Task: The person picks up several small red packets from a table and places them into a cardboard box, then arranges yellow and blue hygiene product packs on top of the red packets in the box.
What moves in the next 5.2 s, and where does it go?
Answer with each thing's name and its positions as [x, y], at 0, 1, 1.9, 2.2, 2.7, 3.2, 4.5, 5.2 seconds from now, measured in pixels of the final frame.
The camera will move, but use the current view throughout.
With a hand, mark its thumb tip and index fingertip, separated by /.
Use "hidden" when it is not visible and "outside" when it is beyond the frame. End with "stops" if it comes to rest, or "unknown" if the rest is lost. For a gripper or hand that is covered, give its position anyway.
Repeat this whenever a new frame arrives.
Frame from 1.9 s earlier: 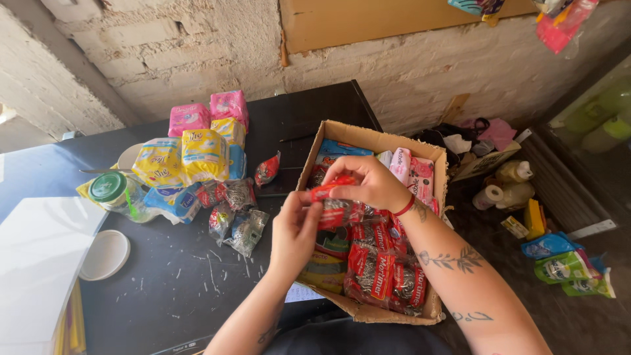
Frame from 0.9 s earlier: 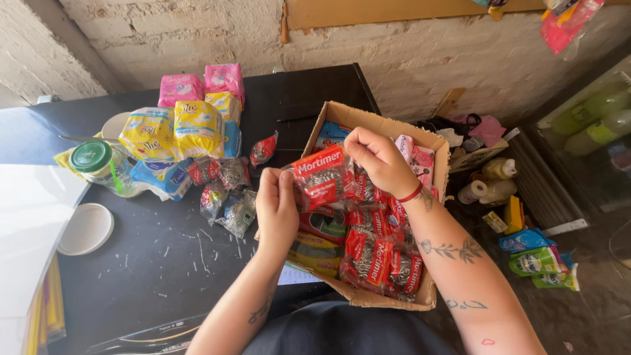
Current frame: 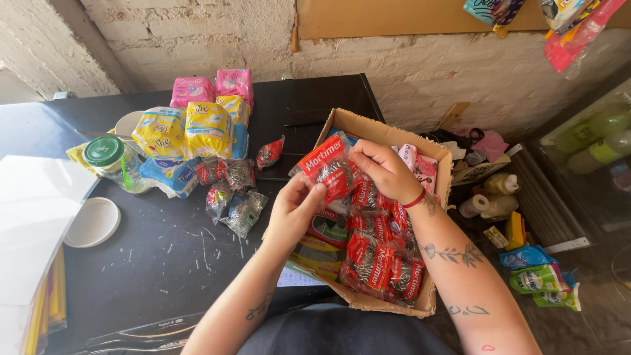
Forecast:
red Mortimer steel scourer packet: [328, 170] [326, 167] [352, 141] [358, 159] [356, 165] [350, 172] hidden hidden
clear GO! steel scourer packet: [218, 199] [218, 199] [218, 199] [218, 199] [218, 199] [218, 199] [209, 192] [332, 167]
left hand: [329, 180]/[326, 189] [313, 179]/[318, 197] [343, 200]/[338, 205] [338, 206]/[342, 213] [349, 229]/[346, 214] [353, 237]/[350, 212] [200, 209]/[213, 203] [332, 172]/[303, 148]
right hand: [353, 151]/[353, 168] [348, 164]/[339, 174] [366, 137]/[362, 131] [375, 147]/[365, 144] [348, 171]/[359, 148] [346, 182]/[355, 164] [323, 191]/[315, 179] [346, 167]/[339, 143]

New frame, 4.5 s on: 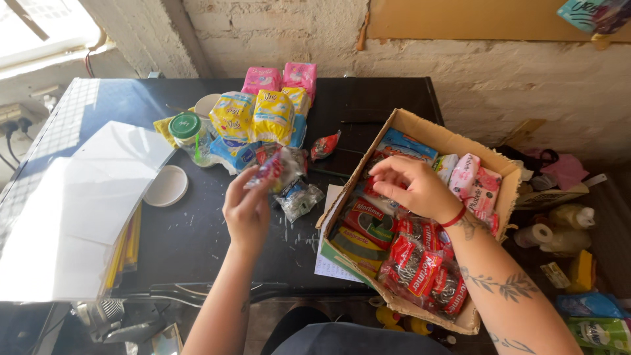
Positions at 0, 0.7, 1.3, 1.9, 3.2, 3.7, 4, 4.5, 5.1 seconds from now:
clear GO! steel scourer packet: [270, 172] [390, 163] [386, 177] [393, 163] [408, 195] [386, 170] [383, 169] [393, 160] [383, 188]
left hand: [260, 186]/[272, 182] [391, 168]/[366, 140] [364, 165]/[354, 142] [391, 180]/[356, 140] [390, 186]/[395, 182] [367, 174]/[362, 146] [367, 175]/[368, 145] [360, 168]/[356, 139] [377, 208]/[369, 198]
right hand: [376, 186]/[370, 173] [405, 166]/[400, 141] [405, 162]/[400, 171] [413, 150]/[415, 148] [395, 167]/[396, 172] [405, 164]/[402, 157] [404, 165]/[402, 150] [421, 147]/[423, 135] [384, 186]/[384, 162]

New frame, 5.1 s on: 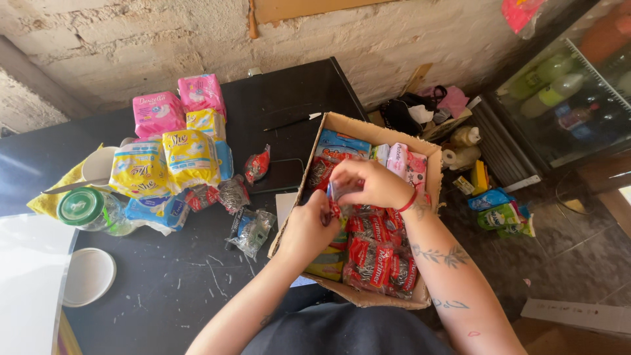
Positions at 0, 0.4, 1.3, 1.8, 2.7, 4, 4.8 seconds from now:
clear GO! steel scourer packet: [334, 202] [343, 205] [340, 229] stops
clear GO! steel scourer packet: [251, 231] [251, 231] [259, 232] [248, 222] [355, 199] [354, 206] [352, 205]
left hand: [335, 221]/[325, 215] [327, 244]/[328, 221] [247, 224]/[242, 229] [244, 244]/[236, 227] [361, 226]/[348, 213] [345, 211]/[335, 209] [327, 201]/[327, 206]
right hand: [337, 202]/[328, 178] [348, 185]/[349, 172] [369, 188]/[370, 180] [348, 206]/[347, 204] [357, 197]/[362, 202] [368, 194]/[368, 189] [373, 189]/[370, 185]

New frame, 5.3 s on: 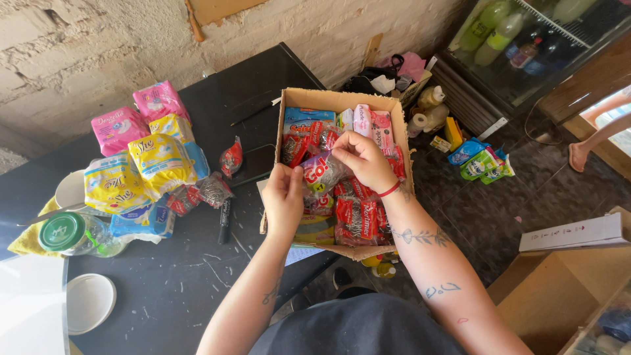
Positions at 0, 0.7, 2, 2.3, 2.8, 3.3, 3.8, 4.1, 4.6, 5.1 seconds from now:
clear GO! steel scourer packet: [321, 173] [319, 167] [292, 177] [288, 183] [288, 194] [291, 189] stops
red Mortimer steel scourer packet: [214, 190] [214, 190] [214, 190] [214, 190] [214, 190] [212, 188] [204, 171] [297, 193] [298, 194] [308, 200]
left hand: [298, 168]/[300, 179] [304, 174]/[295, 172] [270, 213]/[262, 191] [269, 212]/[263, 194] [273, 211]/[267, 194] [217, 197]/[201, 200] [203, 197]/[176, 191] [294, 219]/[300, 220] [303, 213]/[269, 194] [292, 201]/[271, 177]
right hand: [332, 150]/[330, 150] [329, 145]/[324, 140] [291, 166]/[284, 154] [294, 165]/[291, 156] [296, 191]/[295, 179] [283, 150]/[307, 147] [301, 109]/[315, 119] [318, 180]/[300, 165] [311, 188]/[311, 183] [332, 204]/[335, 200]

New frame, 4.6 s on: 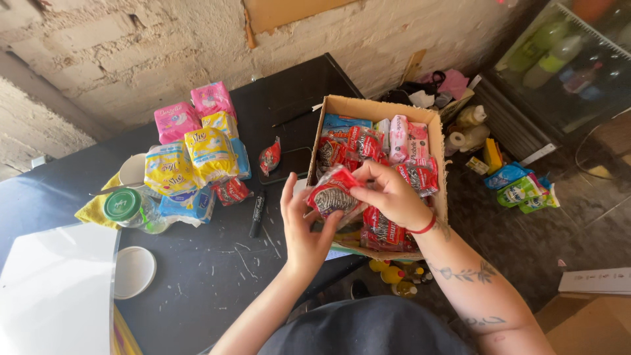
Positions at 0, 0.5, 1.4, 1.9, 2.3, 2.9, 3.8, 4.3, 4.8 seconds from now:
red Mortimer steel scourer packet: [334, 195] [344, 202] [345, 195] [339, 194] [357, 189] [346, 195] [350, 230] [346, 233] [352, 226]
left hand: [339, 213]/[309, 191] [329, 200]/[312, 175] [314, 192]/[318, 191] [306, 195]/[304, 191] [359, 198]/[340, 200] [328, 196]/[303, 182] [318, 208]/[319, 200] [322, 205]/[320, 200] [224, 206]/[222, 189]
right hand: [349, 190]/[349, 185] [367, 208]/[369, 205] [351, 176]/[358, 174] [353, 187]/[346, 182] [355, 177]/[338, 157] [355, 194]/[339, 174] [351, 213]/[335, 217] [356, 232]/[343, 225] [336, 213]/[341, 213]

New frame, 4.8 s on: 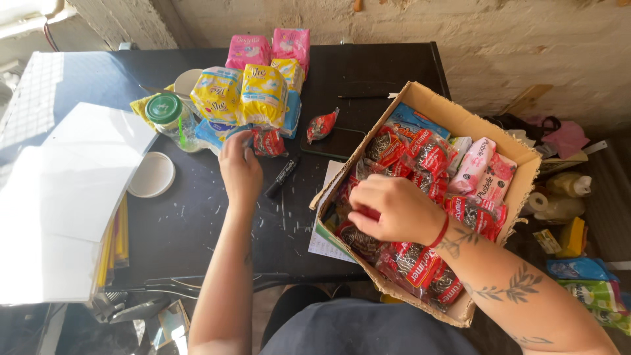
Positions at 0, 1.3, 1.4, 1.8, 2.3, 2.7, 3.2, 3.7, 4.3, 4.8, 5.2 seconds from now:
red Mortimer steel scourer packet: [267, 142] [388, 161] [393, 161] [391, 163] [399, 159] [400, 163] [401, 167] [397, 174] [405, 161] [393, 161] [396, 161]
left hand: [247, 152]/[251, 133] [381, 150]/[375, 151] [370, 147]/[373, 155] [370, 156]/[369, 177] [385, 166]/[378, 176] [376, 164]/[376, 187] [377, 169]/[372, 176] [369, 164]/[367, 175] [396, 186]/[402, 152] [389, 196]/[379, 143] [394, 198]/[380, 142]
right hand: [353, 212]/[358, 214] [417, 137]/[412, 146] [424, 134]/[416, 147] [427, 131]/[419, 145] [447, 124]/[434, 136] [442, 121]/[427, 134] [441, 128]/[430, 136] [426, 136]/[412, 138] [443, 126]/[429, 135] [420, 137]/[411, 155] [426, 129]/[414, 137]

